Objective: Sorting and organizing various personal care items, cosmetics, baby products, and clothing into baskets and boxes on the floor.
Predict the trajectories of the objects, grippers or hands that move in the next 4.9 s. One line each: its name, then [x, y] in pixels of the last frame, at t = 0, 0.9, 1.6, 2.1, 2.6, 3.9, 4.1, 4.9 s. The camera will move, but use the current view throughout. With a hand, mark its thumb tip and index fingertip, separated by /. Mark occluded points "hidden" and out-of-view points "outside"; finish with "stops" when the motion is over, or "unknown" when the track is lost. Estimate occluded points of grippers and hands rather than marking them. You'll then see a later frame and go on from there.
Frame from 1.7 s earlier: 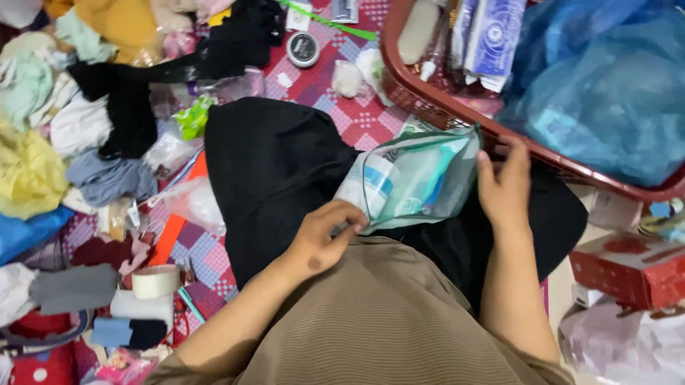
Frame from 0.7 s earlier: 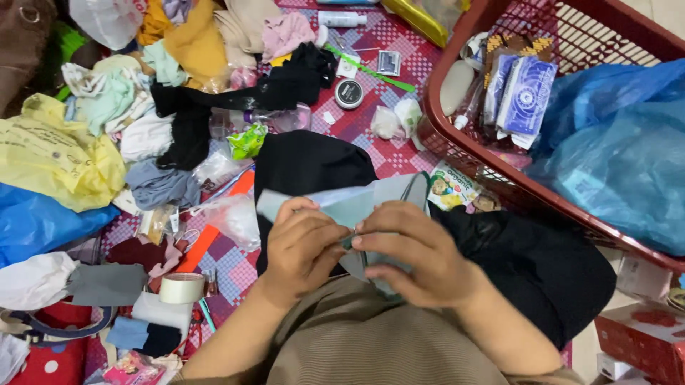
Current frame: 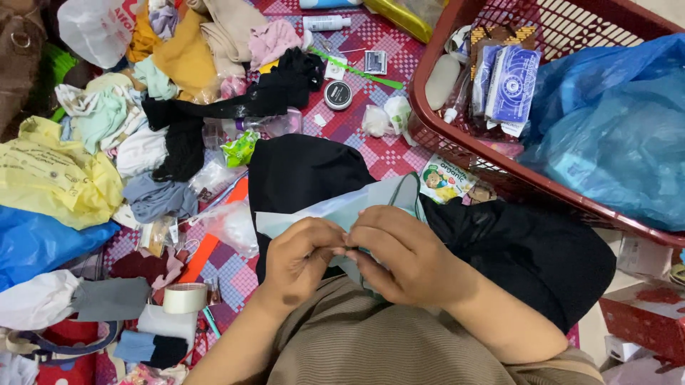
translucent teal zip pouch: [353, 212] [371, 227] [397, 209] [405, 211] [418, 216] outside stops
red plastic basket: [562, 112] [562, 112] [562, 112] [562, 112] [562, 112] [578, 152] [576, 156] [586, 100]
left hand: [333, 248]/[338, 243] [296, 214]/[293, 212] [386, 183]/[383, 176] [375, 203]/[383, 201] [393, 225]/[398, 221] [416, 166]/[390, 134] [435, 178]/[389, 147] [357, 117]/[359, 112]
right hand: [353, 254]/[353, 236] [417, 226]/[415, 210] [446, 217]/[446, 182] [453, 198]/[458, 184] [428, 225]/[426, 213] [519, 170]/[527, 147] [440, 218]/[447, 178] [501, 51]/[502, 36]

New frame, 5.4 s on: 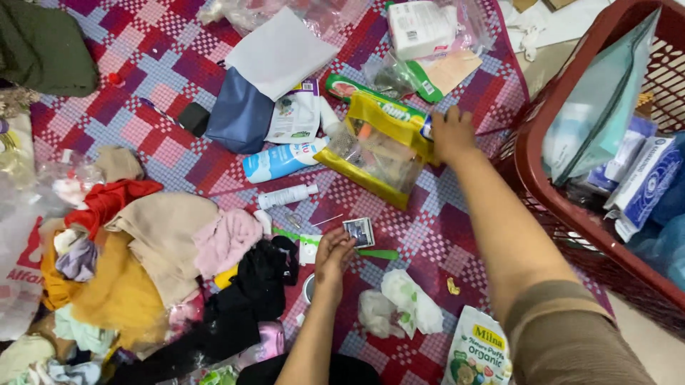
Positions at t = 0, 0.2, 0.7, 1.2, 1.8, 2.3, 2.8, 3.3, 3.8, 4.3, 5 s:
green cling wrap roll: [383, 105] [399, 120] [603, 123] [596, 142] stops
blue and white baby powder bottle: [284, 160] [284, 160] [284, 160] [284, 160] [271, 160] [294, 207] [198, 238] [227, 234] [378, 288] [412, 310] [497, 340]
white roll-on deodorant: [330, 115] [330, 115] [330, 115] [330, 115] [330, 115] [330, 115] [323, 104] [276, 168] [443, 274] outside outside
slim white spray bottle: [287, 196] [287, 196] [287, 196] [287, 196] [287, 196] [287, 196] [287, 196] [251, 207] [437, 329] [491, 344] outside
left hand: [347, 242]/[343, 230] [344, 240]/[343, 227] [317, 248]/[312, 233] [303, 250]/[293, 234] [293, 249]/[276, 240] [295, 240]/[242, 226] [243, 233]/[201, 244] [258, 235]/[232, 231] [393, 317]/[389, 285] [413, 331]/[416, 301] [496, 375]/[500, 322]
right hand: [437, 148]/[436, 115] [433, 178]/[450, 151] [551, 236]/[582, 187] [488, 204]/[481, 188] [288, 167]/[270, 141] [313, 211]/[291, 209] [314, 123]/[316, 100] [298, 196]/[284, 184] [437, 316]/[434, 281] outside outside

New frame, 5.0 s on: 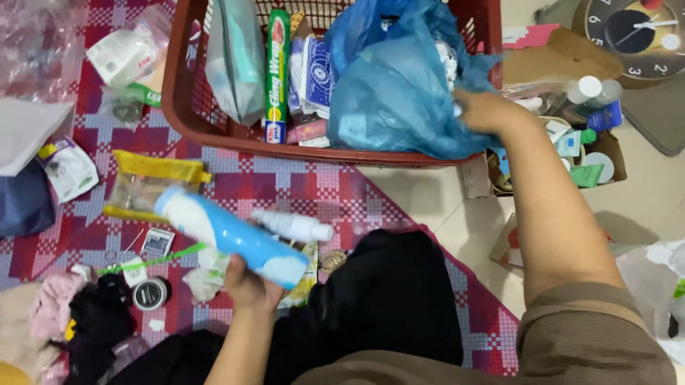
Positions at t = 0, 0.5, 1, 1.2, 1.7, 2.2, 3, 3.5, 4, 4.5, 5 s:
blue and white baby powder bottle: [233, 236] [251, 220] [375, 201] [420, 209] [430, 201] [437, 197] [523, 76] [493, 71] [468, 131] hidden hidden
slim white spray bottle: [291, 226] [318, 211] [433, 204] [511, 152] [476, 114] [470, 115] [470, 115] [470, 115] hidden hidden hidden
teal-blue plastic bag: [407, 96] [403, 106] [380, 82] stops
Milna baby snack packet: [302, 280] [302, 280] [302, 280] [302, 280] [302, 280] [302, 280] [302, 280] [302, 280] [302, 280] [269, 251] [228, 266]
left hand: [234, 260]/[253, 224] [250, 244]/[278, 206] [365, 210]/[402, 198] [435, 230]/[431, 200] [443, 227]/[435, 207] [445, 220]/[434, 201] [449, 226]/[442, 193] [449, 221]/[443, 191] [393, 243]/[386, 218] [146, 310]/[143, 297] [251, 283]/[239, 263]
right hand: [451, 113]/[458, 82] [425, 139]/[408, 114] [438, 220]/[440, 196] [519, 154]/[538, 139] [466, 123]/[490, 100] [476, 140]/[479, 124] [513, 80]/[565, 40] [491, 109]/[524, 78] [401, 181]/[415, 161] [299, 261]/[307, 218] [289, 250]/[290, 230]

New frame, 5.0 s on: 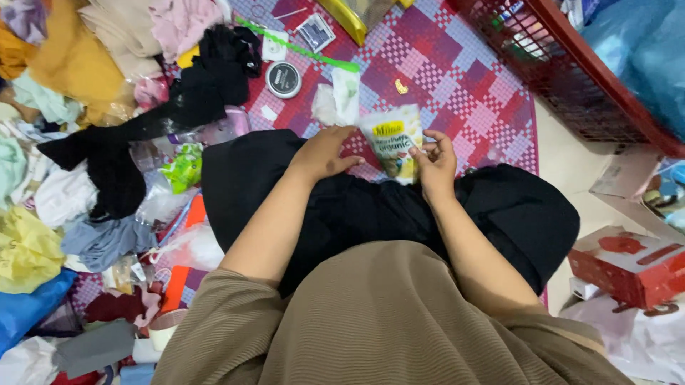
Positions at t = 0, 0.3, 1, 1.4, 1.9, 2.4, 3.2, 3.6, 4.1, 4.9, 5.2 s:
Milna baby snack packet: [394, 142] [369, 131] [310, 72] [349, 106] [383, 131] outside stops
bracelet with brown tag: hidden hidden [415, 131] [403, 113] [392, 108] [379, 102] stops
clear pouch with yellow trim: [362, 15] [362, 15] [362, 15] [362, 15] [362, 15] [362, 15] outside [376, 112] [371, 129] [419, 76] [466, 84]
left hand: [357, 160]/[353, 131] [363, 160]/[365, 140] [310, 97]/[325, 91] [343, 125]/[345, 120] [318, 110]/[343, 111] [314, 96]/[329, 97] [346, 107]/[364, 118] [326, 103]/[346, 106] [344, 122]/[341, 110] [342, 120]/[345, 117] [346, 124]/[349, 120]
right hand: [409, 152]/[424, 132] [410, 138]/[411, 124] [429, 136]/[433, 117] [397, 149]/[394, 133] [391, 148]/[401, 115] outside outside [439, 106]/[448, 102] [367, 189]/[373, 137] [471, 83]/[470, 55] [526, 98]/[532, 71]

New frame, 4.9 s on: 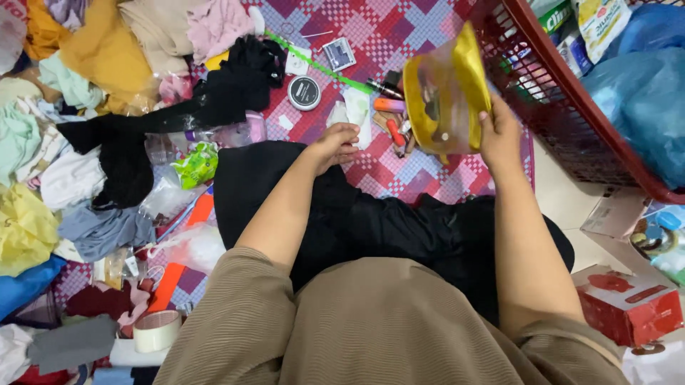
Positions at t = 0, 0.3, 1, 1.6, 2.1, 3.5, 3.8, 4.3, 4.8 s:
clear pouch with yellow trim: [446, 96] [483, 110] [525, 131] [389, 145] [317, 103] [351, 22] [353, 27] stops
pink makeup palette: hidden hidden hidden hidden hidden hidden [416, 74] [479, 57] [483, 47]
left hand: [357, 130]/[357, 129] [359, 135]/[360, 132] [348, 129]/[347, 122] [341, 152]/[348, 140] [285, 104]/[267, 73] [367, 47]/[368, 5] [388, 56]/[384, 51] [449, 49]/[461, 19] [452, 51]/[457, 20]
right hand: [483, 113]/[485, 89] [529, 133]/[537, 110] [554, 165]/[565, 143] [400, 176]/[408, 157] [398, 179]/[397, 163] [421, 93]/[422, 85] [446, 83]/[443, 55] [503, 93]/[532, 62] [516, 76]/[532, 51]

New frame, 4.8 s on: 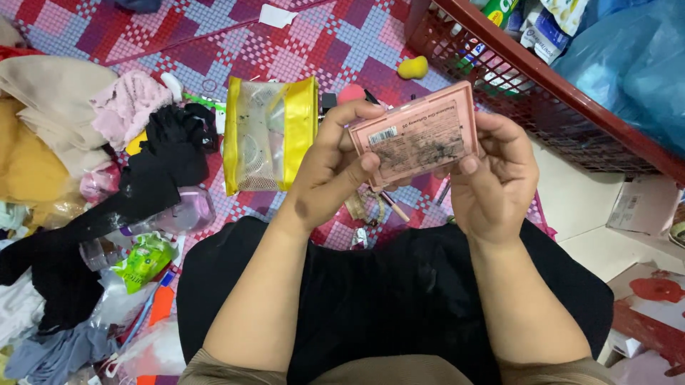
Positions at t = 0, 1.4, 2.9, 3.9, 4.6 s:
pink makeup palette: [414, 136] [362, 105] [306, 110] [321, 109] [487, 144]
orange-red cosmetic tube: hidden hidden [345, 198] [352, 154] [352, 154]
thin dark makeup pencil: [443, 191] [443, 191] [443, 191] [436, 179] [424, 166]
left hand: [375, 158]/[375, 112] [359, 146]/[291, 95] [282, 121]/[289, 102] [293, 119]/[286, 98] [343, 169]/[347, 147]
right hand: [466, 157]/[477, 120] [425, 174]/[422, 130] [350, 231]/[337, 210] [437, 210]/[440, 201] [490, 162]/[490, 141]

